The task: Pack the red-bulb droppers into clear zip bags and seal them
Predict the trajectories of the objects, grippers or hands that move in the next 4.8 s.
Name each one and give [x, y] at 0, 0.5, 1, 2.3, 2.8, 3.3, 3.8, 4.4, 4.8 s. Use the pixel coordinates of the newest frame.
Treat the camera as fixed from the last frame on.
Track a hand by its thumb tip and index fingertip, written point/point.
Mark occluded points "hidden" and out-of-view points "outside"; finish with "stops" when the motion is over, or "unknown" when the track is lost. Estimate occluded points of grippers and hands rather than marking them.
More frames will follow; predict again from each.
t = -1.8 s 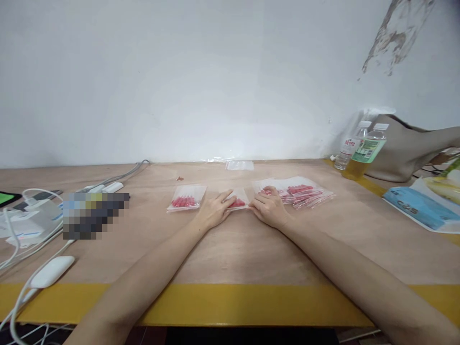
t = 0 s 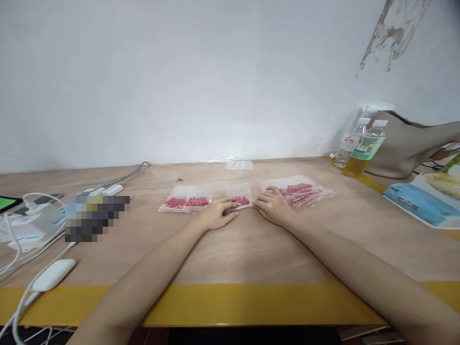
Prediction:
clear zip bag of red droppers: [239, 196] [239, 195] [240, 196] [212, 195] [208, 195] [202, 198] stops
clear zip bag of red droppers: hidden hidden hidden [272, 193] [252, 196] [243, 195] stops
left hand: [237, 214]/[241, 204] [246, 207]/[248, 208] [244, 204]/[243, 208] [206, 201]/[215, 197] [215, 207]/[219, 199] [239, 207]/[240, 210] [240, 206]/[242, 207] [249, 201]/[248, 208] [237, 201]/[239, 203]
right hand: [255, 203]/[255, 206] [251, 205]/[249, 206] [254, 203]/[252, 206] [272, 204]/[272, 193] [256, 208]/[248, 198] [264, 205]/[254, 198] [259, 201]/[259, 204] [254, 201]/[254, 204] [260, 198]/[260, 201]

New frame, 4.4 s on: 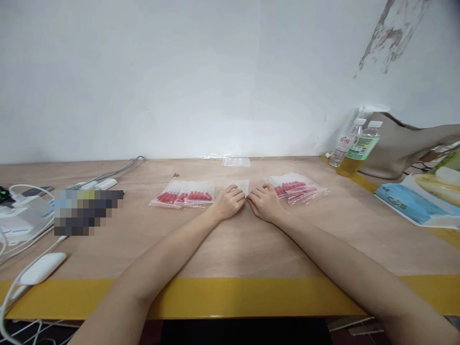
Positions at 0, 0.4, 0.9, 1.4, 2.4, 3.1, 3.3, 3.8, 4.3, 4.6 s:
clear zip bag of red droppers: [237, 190] [238, 190] [240, 191] [231, 180] [200, 192] stops
clear zip bag of red droppers: hidden hidden hidden [277, 188] [239, 190] stops
left hand: [245, 198]/[243, 204] [233, 198]/[235, 199] [233, 201]/[233, 192] [220, 190]/[233, 184] [214, 208]/[213, 196] [233, 206]/[233, 203] [233, 204]/[231, 204] [238, 202]/[241, 200] [241, 201]/[239, 204] [236, 200]/[236, 201]
right hand: [250, 198]/[249, 201] [255, 194]/[255, 198] [258, 194]/[258, 197] [279, 195]/[278, 185] [240, 198]/[233, 194] [256, 199]/[253, 201] [256, 198]/[255, 200] [248, 200]/[247, 200] [246, 199]/[244, 201] [257, 195]/[257, 198]

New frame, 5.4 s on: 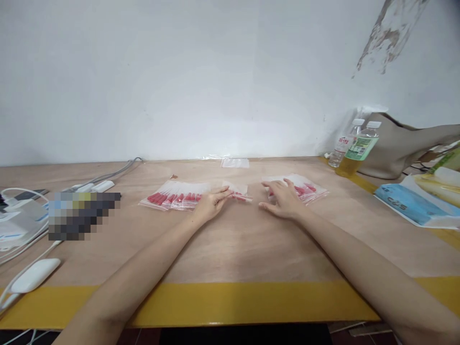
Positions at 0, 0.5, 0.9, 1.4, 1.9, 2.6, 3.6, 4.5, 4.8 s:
clear zip bag of red droppers: [236, 193] [211, 193] [207, 193] [207, 193] [207, 193] [207, 193] [207, 193] hidden hidden
clear zip bag of red droppers: hidden [272, 188] [238, 192] [242, 191] [242, 191] [243, 191] [245, 192] [229, 188] [219, 194]
left hand: [229, 197]/[234, 192] [213, 208]/[217, 195] [237, 210]/[239, 203] [237, 204]/[236, 206] [240, 205]/[239, 203] [249, 203]/[250, 200] [249, 199]/[246, 202] [221, 191]/[227, 190] [211, 207]/[213, 197]
right hand: [263, 204]/[262, 189] [271, 196]/[263, 194] [247, 209]/[241, 193] [259, 201]/[256, 199] [260, 197]/[257, 199] [256, 198]/[256, 202] [260, 198]/[260, 200] [269, 200]/[273, 189] [266, 199]/[268, 194]

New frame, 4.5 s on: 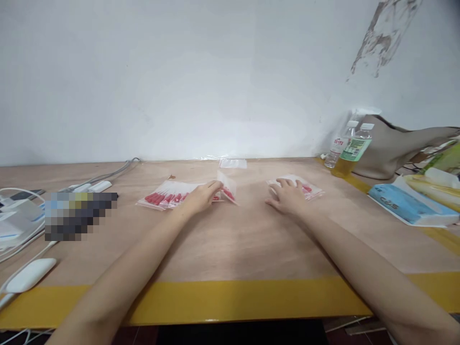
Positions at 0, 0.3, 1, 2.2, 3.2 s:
clear zip bag of red droppers: [226, 188] [216, 194] stops
clear zip bag of red droppers: hidden [271, 189] [249, 192] stops
left hand: [218, 191]/[225, 191] [208, 207]/[210, 197] [241, 209]/[236, 203] [250, 202]/[250, 202] [246, 199]/[243, 201]
right hand: [266, 200]/[269, 189] [263, 199]/[265, 194] [256, 204]/[254, 194] [256, 200]/[255, 202] [264, 195]/[262, 197]

